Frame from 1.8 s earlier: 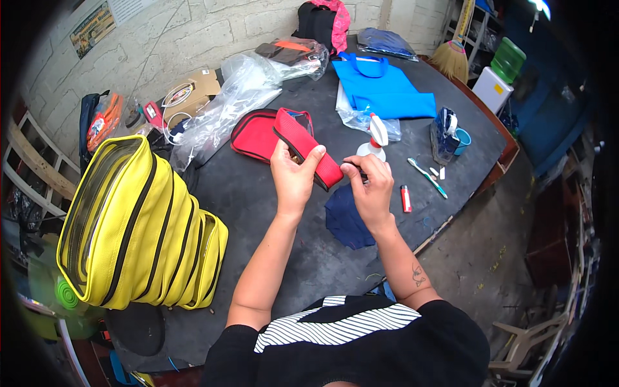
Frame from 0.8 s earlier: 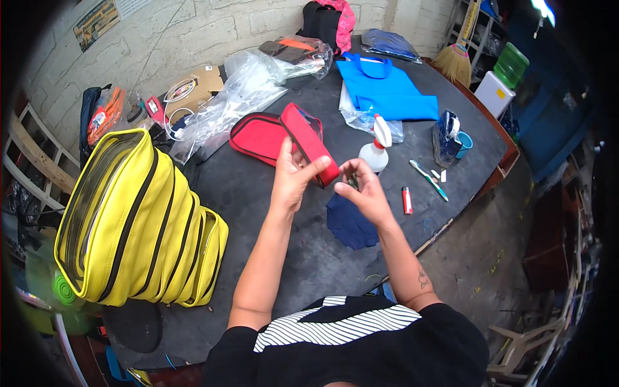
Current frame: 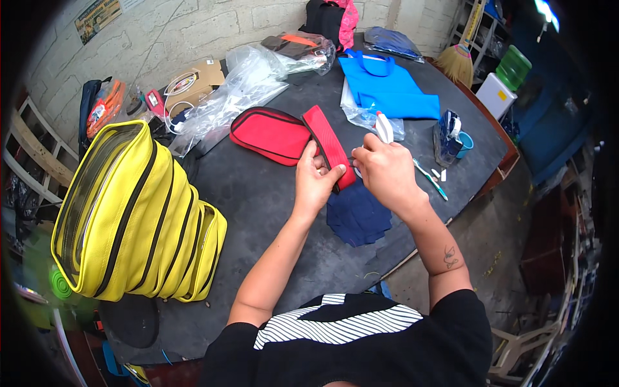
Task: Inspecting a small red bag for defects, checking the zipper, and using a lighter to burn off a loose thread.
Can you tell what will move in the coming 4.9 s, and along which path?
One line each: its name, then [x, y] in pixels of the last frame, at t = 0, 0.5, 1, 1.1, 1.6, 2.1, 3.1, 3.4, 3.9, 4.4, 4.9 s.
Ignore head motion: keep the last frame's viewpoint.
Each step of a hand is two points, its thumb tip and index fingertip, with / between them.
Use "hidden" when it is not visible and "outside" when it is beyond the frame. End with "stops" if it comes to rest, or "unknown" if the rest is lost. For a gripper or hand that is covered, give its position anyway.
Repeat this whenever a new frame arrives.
small red zippered bag with clear panel: [305, 143] [303, 141] [302, 134] [309, 131] [301, 153] [305, 166] [303, 180] stops
thread snips: [354, 166] [356, 165] [358, 164] [358, 154] [372, 164] [366, 171] [423, 178] stops
white spray bottle: [383, 134] [383, 134] [383, 134] [383, 134] [383, 134] [383, 134] [364, 152] [363, 170] [371, 209] [375, 154] [377, 149]
left hand: [343, 166]/[330, 143] [341, 164]/[326, 141] [340, 157]/[320, 128] [346, 170]/[326, 134] [261, 109]/[277, 117] [290, 127]/[295, 134] [286, 214]/[286, 198] [286, 214]/[287, 204] [286, 212]/[287, 203] [290, 171]/[289, 159] [289, 171]/[287, 161]
right hand: [359, 162]/[359, 157] [362, 168]/[364, 168] [341, 173]/[348, 146] [339, 157]/[346, 138] [357, 161]/[359, 151] [355, 172]/[352, 157] [361, 145]/[381, 130] [358, 163]/[357, 131] [354, 213]/[346, 190] [378, 148]/[393, 131] [370, 207]/[368, 194]

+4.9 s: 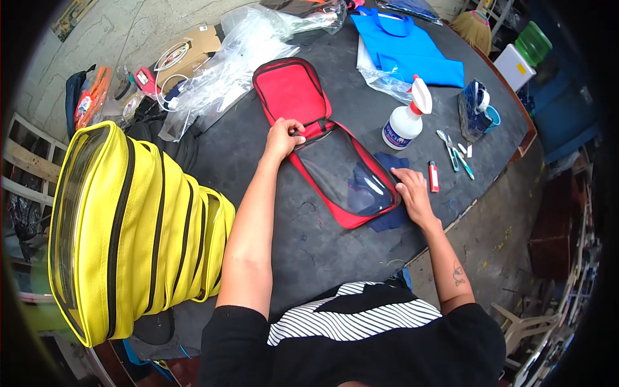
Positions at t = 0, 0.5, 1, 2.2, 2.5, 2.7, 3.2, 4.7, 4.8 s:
navy blue cloth: [385, 192] [404, 177] [344, 157] [334, 170] [339, 187] [352, 202] [353, 208] stops
red lighter: [433, 177] [433, 177] [433, 177] [433, 177] [433, 177] [433, 177] [433, 177] [331, 149] [331, 150]
left hand: [302, 141]/[300, 130] [303, 142]/[301, 130] [305, 144]/[304, 131] [301, 147]/[302, 135] [299, 146]/[299, 133] [300, 147]/[300, 134] [295, 144]/[292, 128] [300, 130]/[298, 134] [300, 129]/[299, 134]
right hand: [396, 186]/[394, 171] [414, 174]/[421, 169] [318, 170]/[317, 147] [311, 190]/[304, 167] [321, 210]/[310, 188] [337, 231]/[327, 204] [344, 207]/[339, 189] [319, 148]/[332, 146] [321, 150]/[333, 147]

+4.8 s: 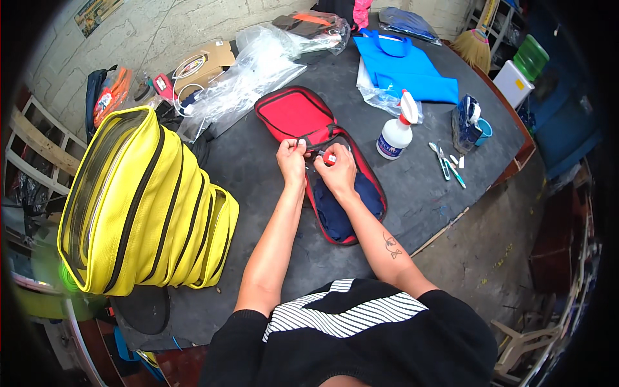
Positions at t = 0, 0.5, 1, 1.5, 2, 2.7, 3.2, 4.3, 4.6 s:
small red zippered bag with clear panel: [321, 150] [316, 165] [317, 162] [312, 159] [317, 147] [315, 167] stops
navy blue cloth: [346, 207] [346, 207] [346, 207] [337, 193] [464, 139] [303, 159] [306, 150] [316, 163] [312, 153]
red lighter: [328, 158] [350, 153] [413, 192] stops
left hand: [302, 138]/[301, 143] [295, 145]/[289, 137] [296, 199]/[303, 193] [298, 203]/[300, 197] [282, 163]/[290, 167] [287, 183]/[287, 181] [286, 181]/[288, 185] [286, 181]/[288, 178] [286, 184]/[286, 179]
right hand: [319, 158]/[330, 156] [340, 149]/[350, 150] [347, 214]/[343, 193] [327, 204]/[324, 183] [458, 147]/[472, 133] [290, 171]/[292, 153] [290, 157]/[299, 137] [297, 176]/[295, 157] [293, 163]/[292, 142]

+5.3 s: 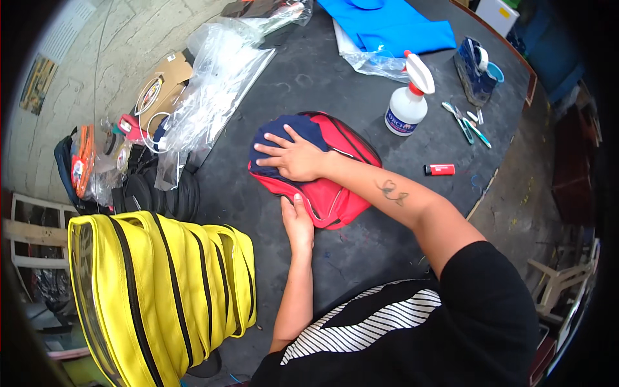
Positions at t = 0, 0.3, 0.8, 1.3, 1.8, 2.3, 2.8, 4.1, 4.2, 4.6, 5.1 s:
small red zippered bag with clear panel: [317, 170] [316, 166] [322, 173] [332, 150] [344, 145] [350, 151] [308, 176] [287, 205] [305, 170] [317, 197] [325, 214]
navy blue cloth: [287, 147] [326, 179] [388, 163] [475, 198] stops
left hand: [295, 194]/[296, 191] [290, 196]/[292, 197] [284, 196]/[289, 185] [267, 185]/[277, 170] [309, 224]/[302, 177] [269, 181]/[292, 165] [322, 185]/[321, 166] [328, 199]/[321, 184] [309, 204]/[306, 192] [312, 214]/[267, 180] [307, 177]/[296, 211]
right hand: [282, 170]/[261, 161] [305, 191]/[304, 167] [384, 155]/[377, 139] [427, 137]/[401, 137] [414, 127]/[396, 119] [411, 118]/[383, 124] [393, 145]/[395, 130] [353, 215]/[355, 171] [433, 146]/[418, 85] [391, 149]/[361, 118] [349, 152]/[381, 165]

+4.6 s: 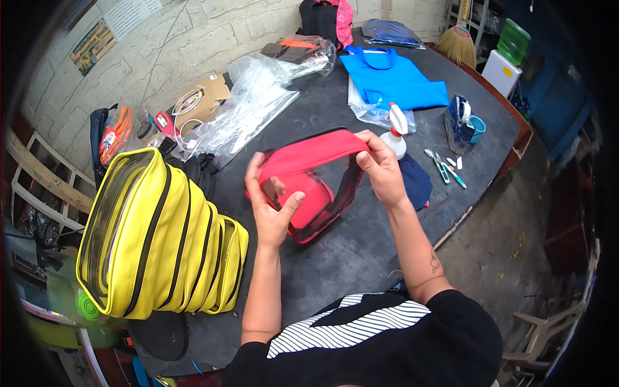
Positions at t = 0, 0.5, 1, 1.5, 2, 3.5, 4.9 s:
small red zippered bag with clear panel: [309, 182] [313, 194] [293, 186] [312, 174] [309, 137] [299, 164] [330, 179]
left hand: [304, 194]/[279, 168] [305, 165]/[294, 188] [233, 136]/[242, 147] [226, 150]/[253, 145] [284, 160]/[292, 151] [292, 175]/[301, 157] [257, 202]/[251, 190]
right hand: [360, 153]/[346, 137] [335, 155]/[355, 168] [340, 173]/[336, 175] [356, 131]/[348, 139] [347, 146]/[340, 142] [472, 134]/[450, 153] [323, 171]/[329, 164]

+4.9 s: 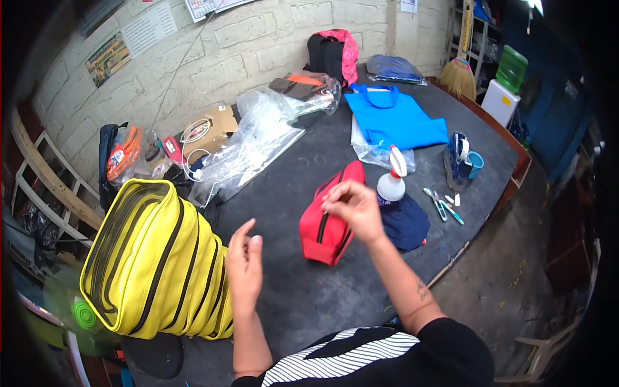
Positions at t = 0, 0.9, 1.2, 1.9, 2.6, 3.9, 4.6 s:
small red zippered bag with clear panel: [331, 218] [306, 231] [322, 216] [330, 217] [341, 215] [332, 232] [318, 255]
left hand: [261, 237]/[255, 224] [265, 208]/[277, 185] [274, 201]/[285, 194] [277, 213]/[285, 224] [335, 252]/[311, 212] [326, 249]/[324, 241] [338, 256]/[337, 252]
right hand: [324, 210]/[330, 204] [305, 202]/[313, 201] [338, 155]/[349, 151] [344, 149]/[354, 144] [374, 144]/[375, 147] [366, 156]/[363, 160] [403, 231]/[407, 227]

